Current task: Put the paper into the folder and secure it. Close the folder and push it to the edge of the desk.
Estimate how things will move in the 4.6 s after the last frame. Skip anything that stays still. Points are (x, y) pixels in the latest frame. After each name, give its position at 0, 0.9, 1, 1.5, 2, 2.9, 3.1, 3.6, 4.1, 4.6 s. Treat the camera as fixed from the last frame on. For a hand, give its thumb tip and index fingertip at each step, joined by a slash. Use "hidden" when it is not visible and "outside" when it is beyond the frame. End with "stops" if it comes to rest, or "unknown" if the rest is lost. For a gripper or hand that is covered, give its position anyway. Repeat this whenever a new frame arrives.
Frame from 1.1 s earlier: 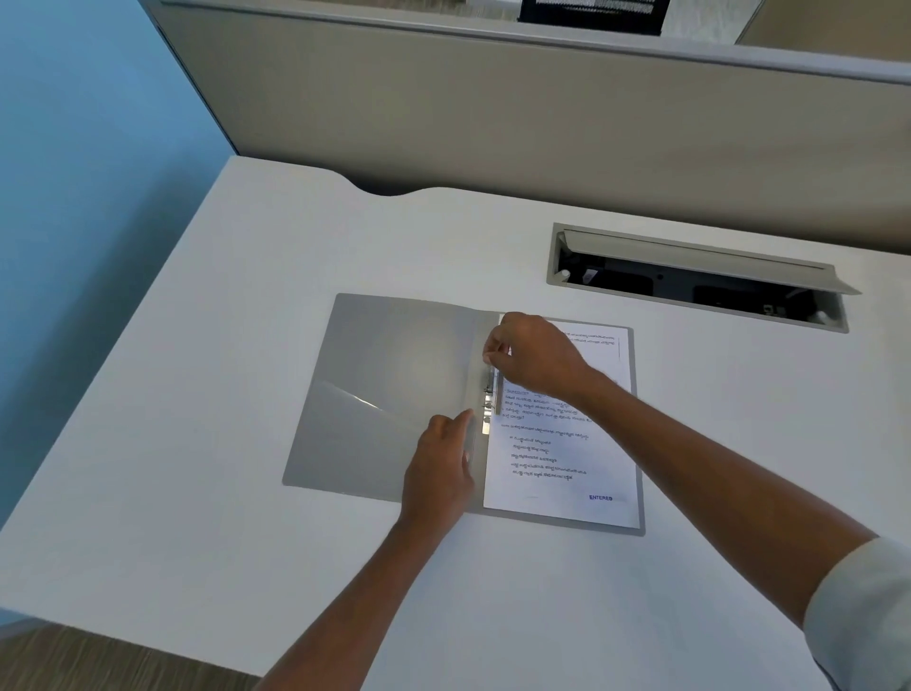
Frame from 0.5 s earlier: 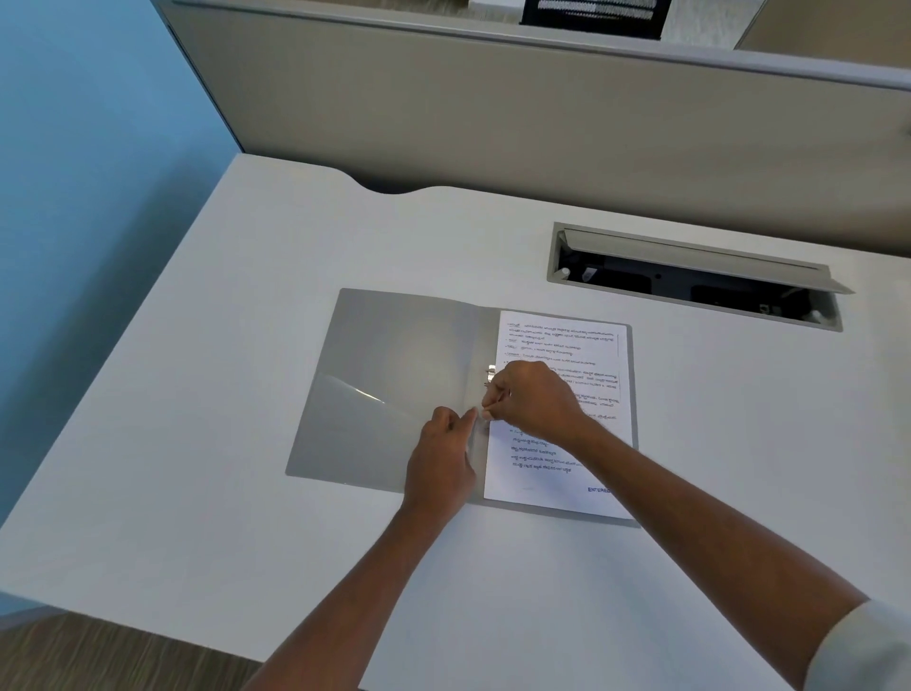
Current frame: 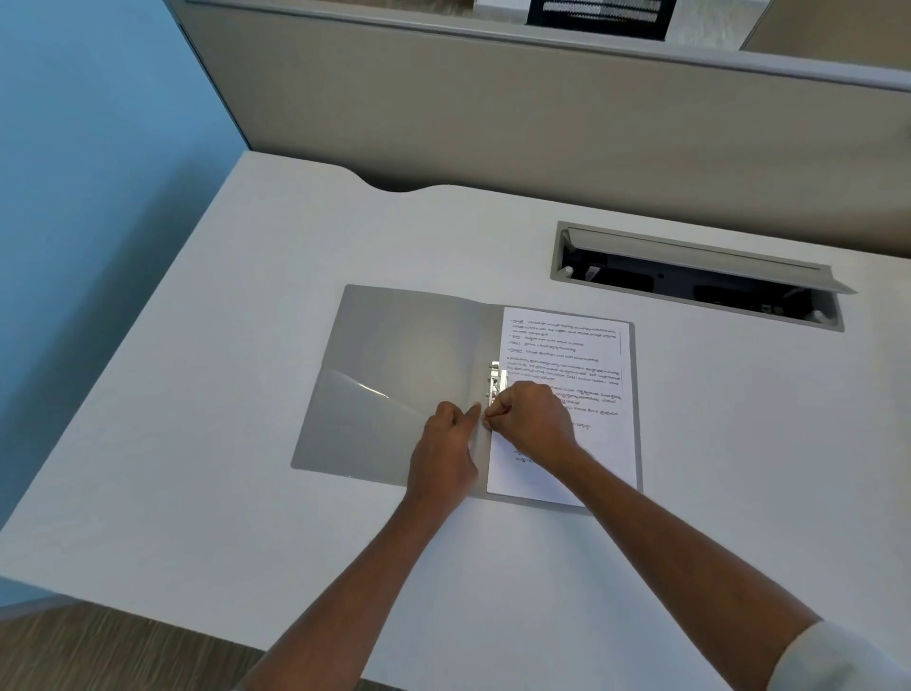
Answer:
gray plastic folder: (474, 398) (478, 400) (476, 399) (522, 408) (582, 421) (574, 413) (574, 412) (577, 409) (575, 408) (537, 355)
left hand: (471, 439)/(475, 395) (329, 391)/(307, 384) (321, 382)/(309, 381) (433, 374)/(448, 341) (538, 360)/(528, 334) (569, 464)/(543, 414) (566, 460)/(546, 415) (510, 434)/(483, 422) (515, 433)/(506, 433) (467, 388)/(463, 381)
right hand: (493, 423)/(490, 425) (480, 443)/(502, 391) (481, 441)/(503, 390) (488, 448)/(503, 390) (540, 398)/(543, 365) (612, 447)/(660, 400) (582, 463)/(607, 413) (576, 473)/(603, 427) (582, 472)/(602, 426) (602, 380)/(596, 376)

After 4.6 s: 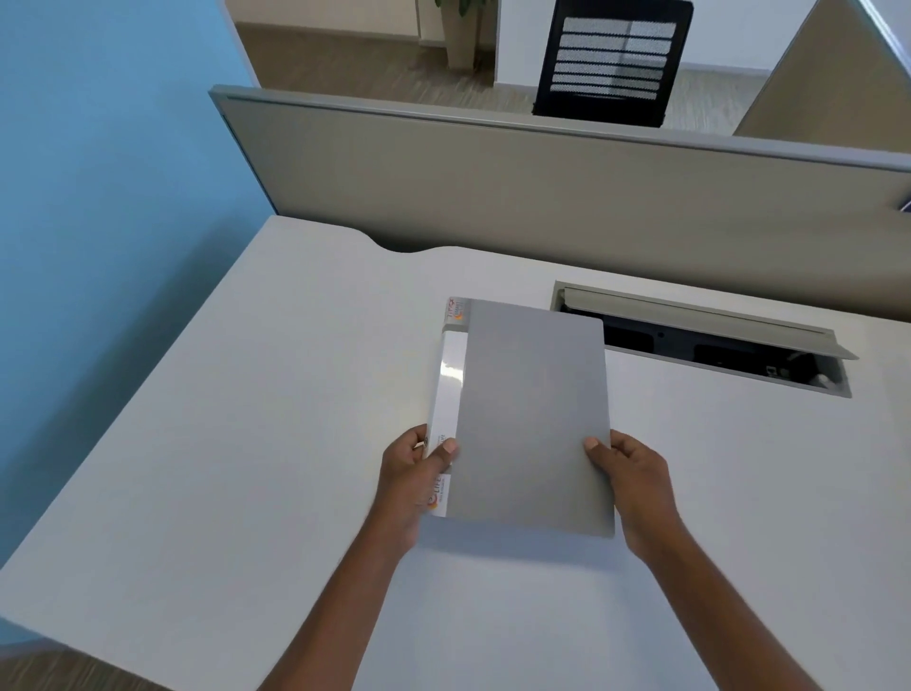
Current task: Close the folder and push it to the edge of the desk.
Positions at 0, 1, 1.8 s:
gray plastic folder: (522, 415) (376, 287) (375, 283)
left hand: (452, 444)/(449, 437) (307, 291)/(312, 295) (314, 284)/(303, 279)
right hand: (589, 441)/(584, 437) (413, 307)/(424, 320) (406, 306)/(418, 314)

